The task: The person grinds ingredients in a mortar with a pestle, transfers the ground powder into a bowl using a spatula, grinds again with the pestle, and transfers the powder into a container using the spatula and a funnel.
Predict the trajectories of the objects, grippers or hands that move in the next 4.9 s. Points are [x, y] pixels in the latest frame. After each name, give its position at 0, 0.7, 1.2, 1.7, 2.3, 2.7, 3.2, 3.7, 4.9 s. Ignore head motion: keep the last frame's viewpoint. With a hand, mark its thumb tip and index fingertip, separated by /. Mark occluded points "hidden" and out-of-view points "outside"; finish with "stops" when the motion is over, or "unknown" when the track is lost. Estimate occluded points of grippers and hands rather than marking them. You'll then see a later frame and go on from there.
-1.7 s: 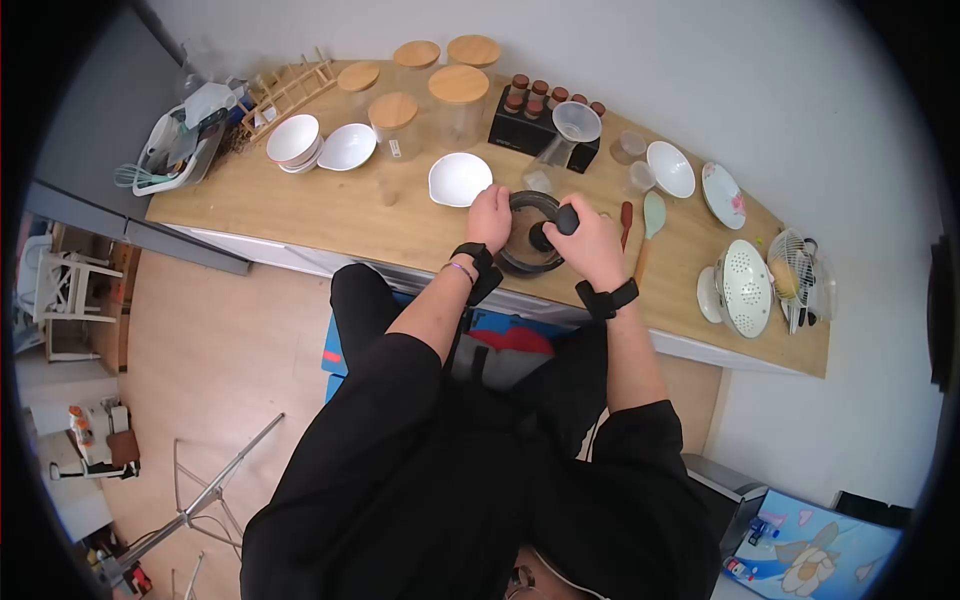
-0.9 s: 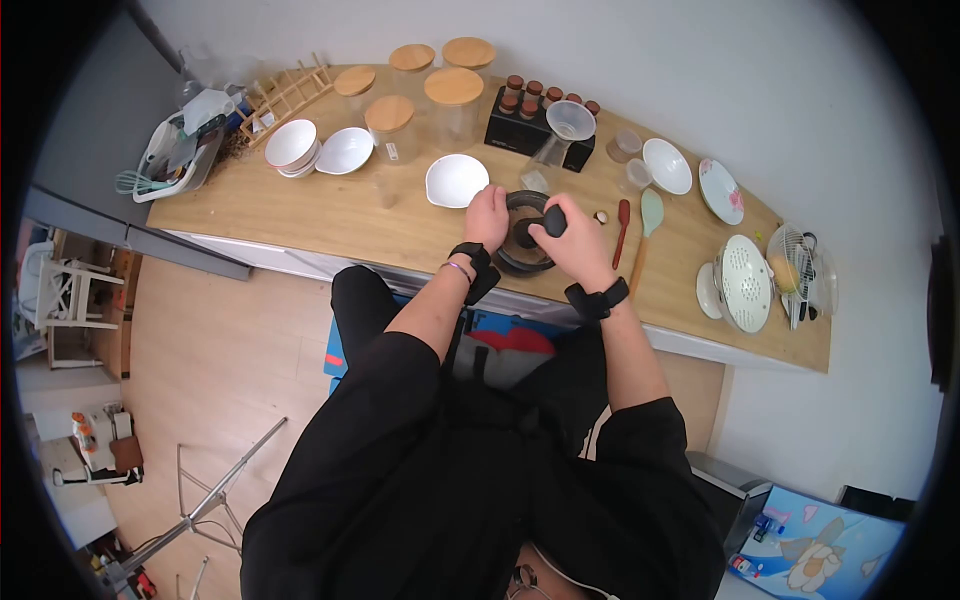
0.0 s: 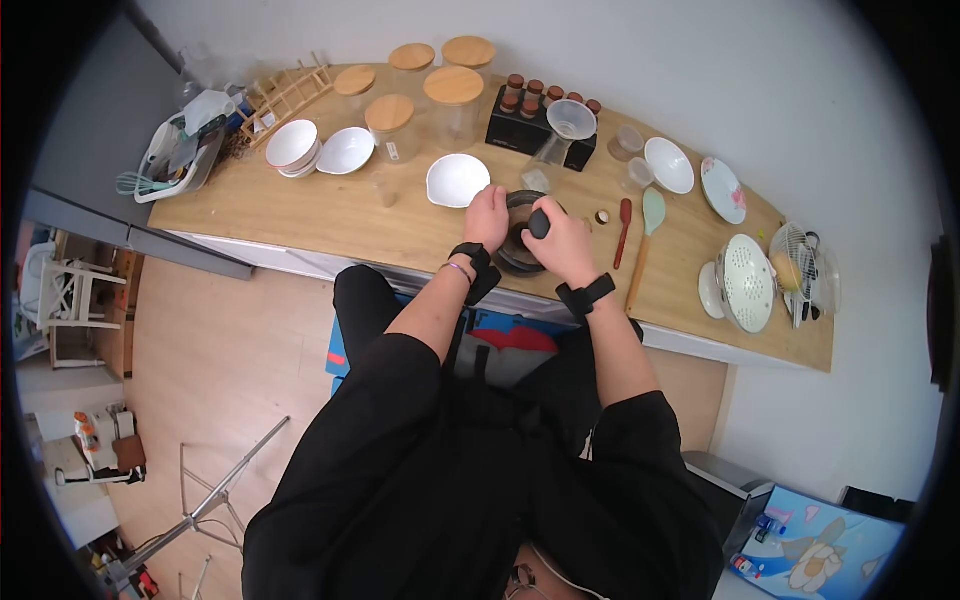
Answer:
black pestle: [534, 228] [537, 228] [541, 226] [547, 229] [554, 221] [543, 227] [536, 229] [553, 225] [541, 231]
right hand: [526, 229]/[535, 208] [527, 227]/[542, 207] [530, 229]/[545, 210] [540, 231]/[555, 213] [540, 224]/[557, 205] [531, 232]/[549, 214] [523, 232]/[538, 211] [538, 228]/[557, 208] [531, 236]/[547, 215]

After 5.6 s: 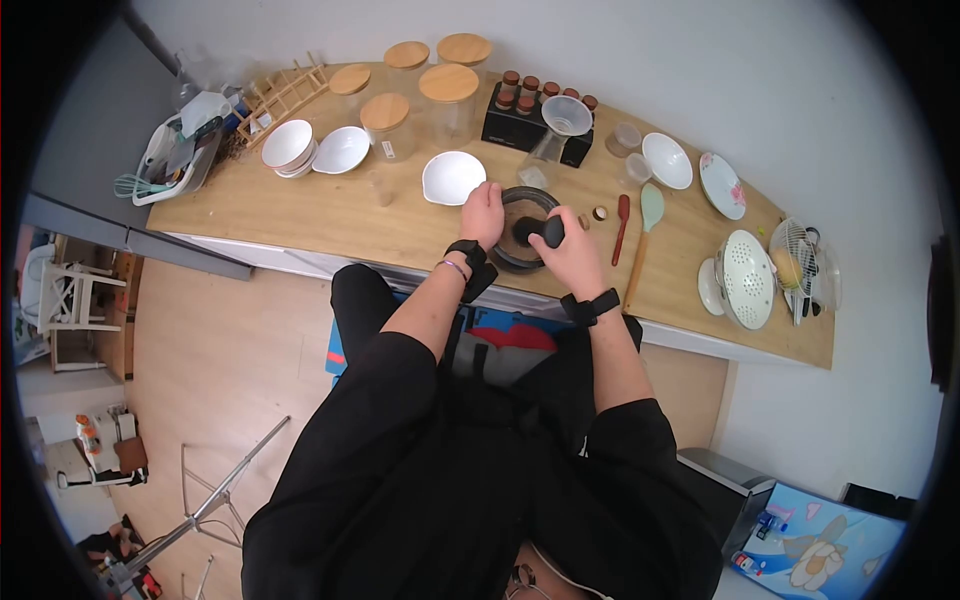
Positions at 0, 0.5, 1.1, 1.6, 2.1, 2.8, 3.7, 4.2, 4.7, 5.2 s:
black pestle: [543, 231] [546, 225] [541, 227] [549, 224] [533, 221] [534, 226] [544, 226] [575, 227] [579, 238] [678, 297]
right hand: [538, 236]/[555, 215] [529, 226]/[550, 206] [534, 228]/[554, 211] [535, 226]/[553, 208] [523, 222]/[541, 203] [524, 227]/[543, 210] [535, 233]/[549, 210] [586, 223]/[595, 226] [591, 237]/[599, 241] [689, 309]/[675, 320]

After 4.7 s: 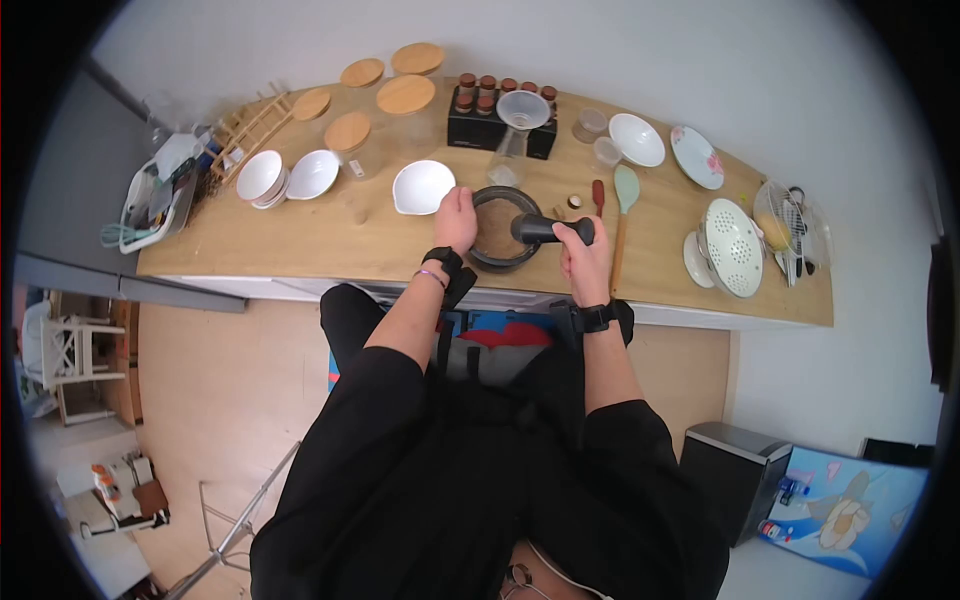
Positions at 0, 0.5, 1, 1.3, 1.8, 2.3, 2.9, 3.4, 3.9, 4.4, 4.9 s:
black pestle: [550, 229] [663, 275] [651, 234] [655, 234] [646, 235] stops
mint green spatula with wooden handle: [621, 225] [621, 225] [621, 225] [621, 225] [621, 227] [683, 220] [667, 281] [592, 192] [544, 196] [536, 211] [578, 207]
dark stone mortar: [502, 226] [503, 227] [504, 231] [504, 229] [503, 229] [505, 228] [504, 229] [500, 242] stops
left hand: [466, 189]/[469, 196] [474, 187]/[471, 195] [485, 190]/[473, 195] [482, 190]/[473, 195] [479, 190]/[473, 199] [481, 191]/[476, 200] [477, 192]/[476, 198] [465, 217]/[462, 216] [460, 227]/[459, 218] stops
right hand: [561, 226]/[571, 229] [677, 285]/[664, 298] [669, 247]/[657, 252] [665, 256]/[672, 259] [616, 271]/[631, 270] [718, 235]/[713, 235] [690, 250]/[666, 270] [568, 161]/[562, 188] [492, 178]/[500, 197] [490, 191]/[495, 207] [567, 170]/[552, 198]

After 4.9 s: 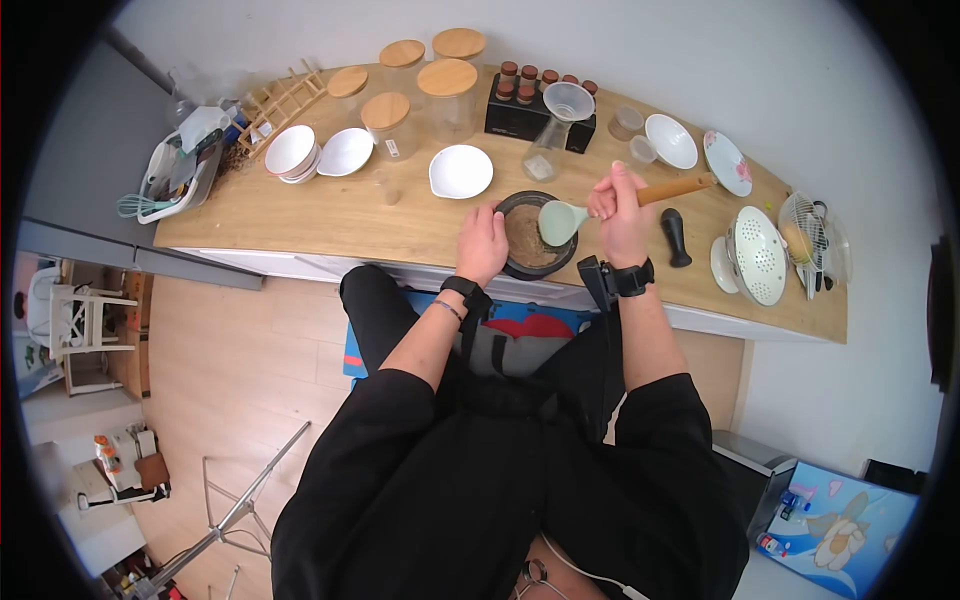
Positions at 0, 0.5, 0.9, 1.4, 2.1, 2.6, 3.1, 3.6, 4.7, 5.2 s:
mint green spatula with wooden handle: [618, 202] [591, 226] [587, 210] [617, 204] [571, 184] [600, 259] [616, 208] [623, 187] [617, 210] [604, 210]
left hand: [499, 214]/[499, 204] [499, 214]/[498, 205] [499, 213]/[498, 204] [499, 213]/[500, 205] [498, 213]/[498, 204] [499, 214]/[500, 204] [500, 214]/[499, 205] [499, 213]/[499, 203] [514, 195]/[514, 198] [510, 209]/[508, 200]
right hand: [615, 164]/[599, 190] [561, 206]/[564, 223] [569, 185]/[566, 212] [611, 180]/[601, 191] [542, 161]/[543, 167] [590, 223]/[579, 226] [586, 180]/[578, 178] [597, 152]/[596, 137] [596, 185]/[588, 205] [601, 182]/[590, 210]

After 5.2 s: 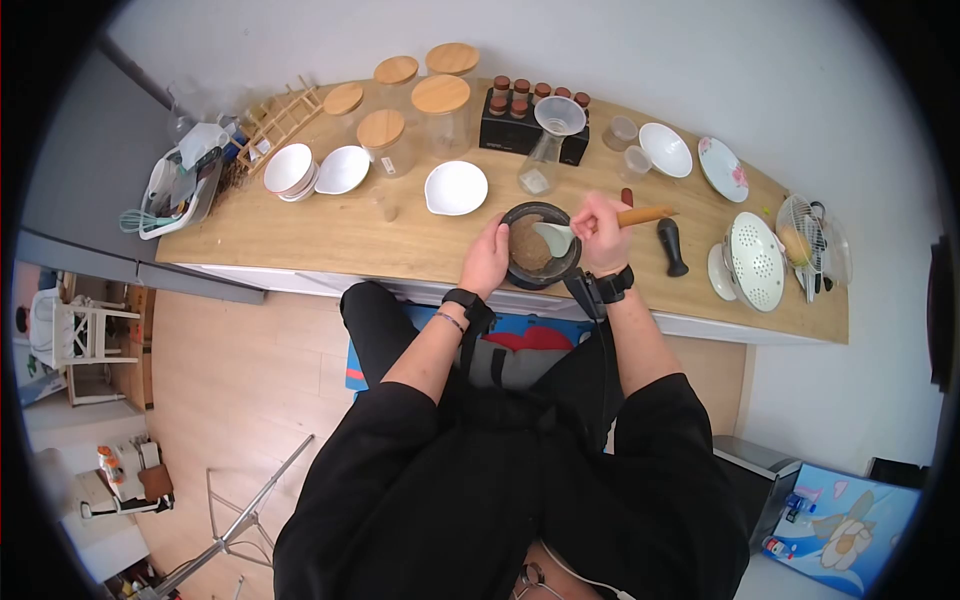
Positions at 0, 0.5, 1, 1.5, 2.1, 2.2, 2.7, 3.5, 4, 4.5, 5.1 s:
mint green spatula with wooden handle: [597, 225] [614, 224] [590, 221] [612, 217] [568, 200] [572, 196] [559, 199] [599, 205] [631, 242] [575, 228] [583, 238]
left hand: [504, 225]/[503, 216] [523, 211]/[526, 206] [522, 209]/[525, 208] [516, 212]/[513, 215] [504, 229]/[507, 220] stops
right hand: [592, 197]/[582, 226] [606, 194]/[596, 220] [573, 197]/[569, 220] [605, 185]/[598, 215] [554, 180]/[551, 206] [559, 177]/[557, 204] [546, 176]/[543, 198] [581, 182]/[575, 203] [612, 228]/[600, 231] [563, 212]/[551, 222] [561, 219]/[551, 233]

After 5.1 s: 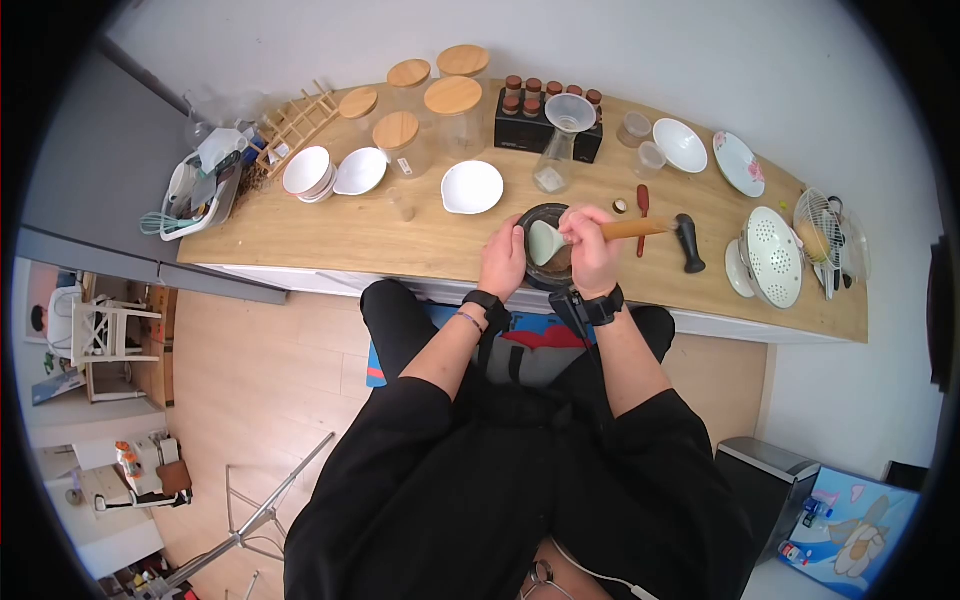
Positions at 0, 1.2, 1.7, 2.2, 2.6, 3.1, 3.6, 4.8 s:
mint green spatula with wooden handle: [594, 232] [630, 291] [626, 298] [635, 293] [604, 287] [600, 287] [600, 291] [615, 295]
white bowl with spout: [360, 171] [360, 171] [358, 170] [331, 198] [466, 206] [555, 220] [570, 221] [577, 220]
left hand: [518, 227]/[521, 217] [379, 210]/[385, 215] [357, 188]/[360, 200] [322, 224]/[334, 233] [426, 216]/[427, 237] [510, 225]/[496, 239] [525, 226]/[513, 235] [533, 231]/[523, 239]
right hand: [571, 214]/[562, 228] [672, 295]/[649, 296] [664, 307]/[646, 305] [675, 305]/[655, 298] [634, 302]/[617, 292] [613, 291]/[601, 284] [605, 299]/[603, 289] [625, 290]/[614, 285]

